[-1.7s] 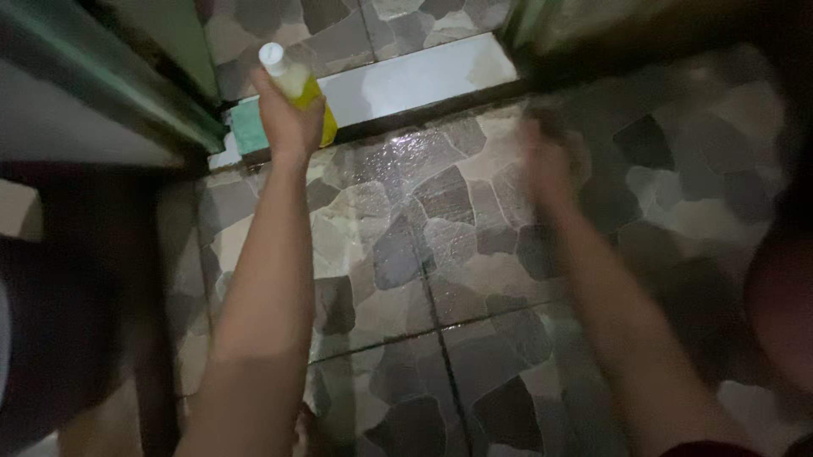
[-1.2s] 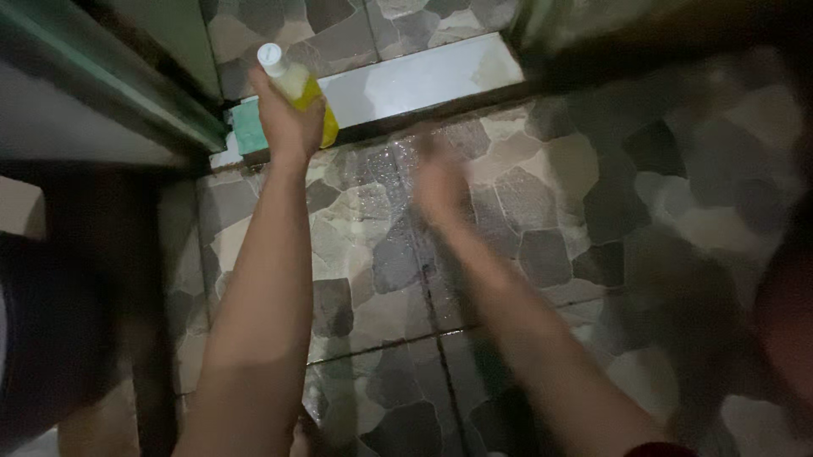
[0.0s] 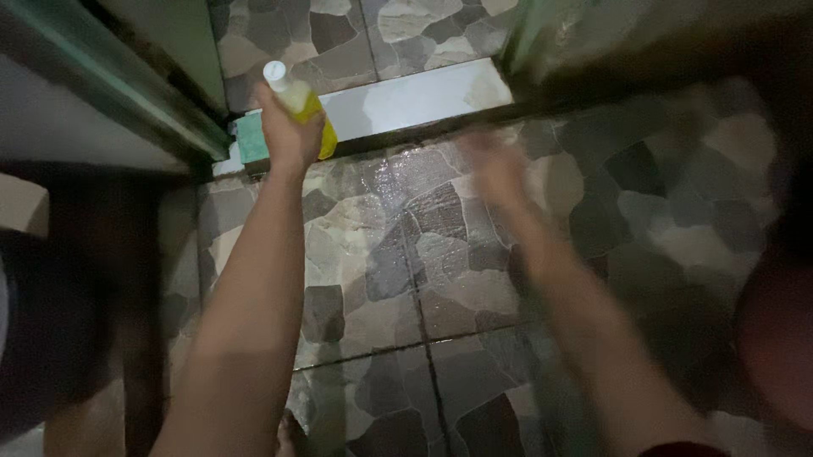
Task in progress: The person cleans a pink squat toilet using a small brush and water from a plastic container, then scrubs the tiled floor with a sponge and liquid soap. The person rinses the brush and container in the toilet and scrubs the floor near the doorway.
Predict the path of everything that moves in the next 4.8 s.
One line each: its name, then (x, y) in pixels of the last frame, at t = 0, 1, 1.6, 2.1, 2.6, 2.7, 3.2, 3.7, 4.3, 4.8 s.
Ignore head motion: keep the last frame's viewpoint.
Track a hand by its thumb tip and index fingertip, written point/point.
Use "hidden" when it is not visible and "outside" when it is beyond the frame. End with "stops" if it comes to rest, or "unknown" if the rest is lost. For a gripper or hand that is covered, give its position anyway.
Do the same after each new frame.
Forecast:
dark scrubbing sponge: (483, 149) (570, 204) (373, 284) (622, 274) (530, 248) (629, 261) (389, 312) (694, 275) (475, 225) (508, 207)
right hand: (480, 152)/(482, 146) (566, 205)/(564, 206) (370, 289)/(372, 265) (619, 263)/(631, 259) (529, 257)/(521, 273) (596, 257)/(597, 265) (372, 329)/(365, 300) (629, 256)/(638, 254) (465, 244)/(469, 214) (495, 218)/(508, 207)

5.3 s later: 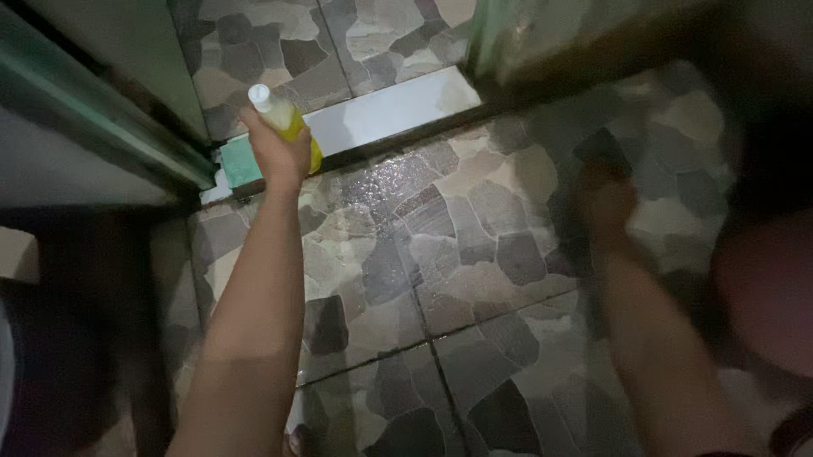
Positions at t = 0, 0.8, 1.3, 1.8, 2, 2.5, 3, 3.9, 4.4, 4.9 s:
bottle of yellow liquid soap: (288, 127) (293, 125) (291, 122) (290, 123) (290, 126) (290, 121) (284, 121) (257, 202) (174, 300) (160, 378)
dark scrubbing sponge: (601, 171) (539, 147) (363, 194) (539, 123) (401, 182) (571, 156) (332, 325) (361, 286) (366, 219) (393, 181)
left hand: (306, 129)/(260, 106) (311, 131)/(262, 105) (307, 127)/(264, 106) (305, 129)/(260, 105) (306, 131)/(261, 108) (306, 127)/(259, 103) (303, 128)/(258, 103) (273, 199)/(214, 185) (195, 292)/(137, 300) (183, 366)/(129, 370)
right hand: (574, 170)/(586, 169) (513, 168)/(525, 152) (375, 194)/(373, 181) (536, 122)/(544, 127) (403, 184)/(407, 180) (559, 159)/(565, 155) (326, 330)/(337, 314) (355, 292)/(355, 279) (362, 227)/(366, 236) (384, 185)/(400, 200)

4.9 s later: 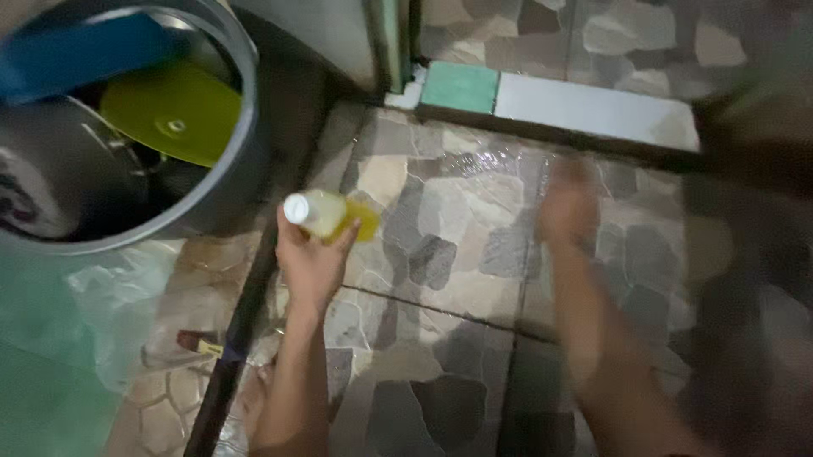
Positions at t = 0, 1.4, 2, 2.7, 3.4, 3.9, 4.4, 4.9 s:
bottle of yellow liquid soap: (333, 217) (338, 224) (313, 242) (286, 248) (384, 164) (475, 173) (482, 70) (482, 62)
dark scrubbing sponge: (570, 174) (519, 153) (346, 179) (413, 174) (614, 264) (411, 309) (703, 376) (488, 264)
left hand: (354, 218)/(316, 196) (358, 230)/(323, 204) (332, 249)/(293, 224) (305, 256)/(261, 224) (407, 179)/(369, 133) (493, 188)/(467, 141) (500, 85)/(477, 20) (487, 77)/(480, 24)
right hand: (563, 173)/(561, 194) (513, 143)/(522, 151) (356, 173)/(363, 154) (415, 196)/(402, 170) (588, 274)/(610, 266) (411, 284)/(429, 262) (656, 354)/(695, 362) (486, 278)/(496, 268)

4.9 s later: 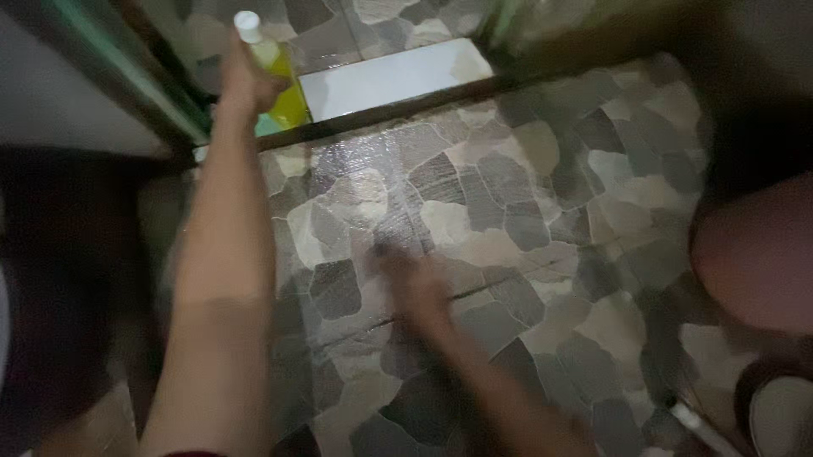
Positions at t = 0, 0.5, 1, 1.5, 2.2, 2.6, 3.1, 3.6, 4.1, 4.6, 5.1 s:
dark scrubbing sponge: (390, 255) (524, 208) (492, 194) (364, 216) (628, 191) (338, 174) (516, 105) (416, 126) (447, 122) (536, 114) (376, 187)
left hand: (288, 85)/(248, 36) (291, 82)/(250, 33) (289, 84)/(239, 34) (286, 81)/(247, 40) (287, 80)/(245, 49) (285, 83)/(236, 44) (282, 84)/(234, 41) (285, 80)/(235, 36) (282, 78)/(230, 36) (286, 76)/(222, 20) (285, 78)/(240, 40)
right hand: (395, 269)/(400, 254) (516, 213)/(524, 207) (486, 206)/(492, 187) (360, 221)/(370, 233) (597, 168)/(607, 171) (344, 186)/(340, 173) (530, 119)/(542, 114) (418, 137)/(416, 126) (439, 128)/(450, 123) (530, 118)/(527, 123) (385, 191)/(377, 182)

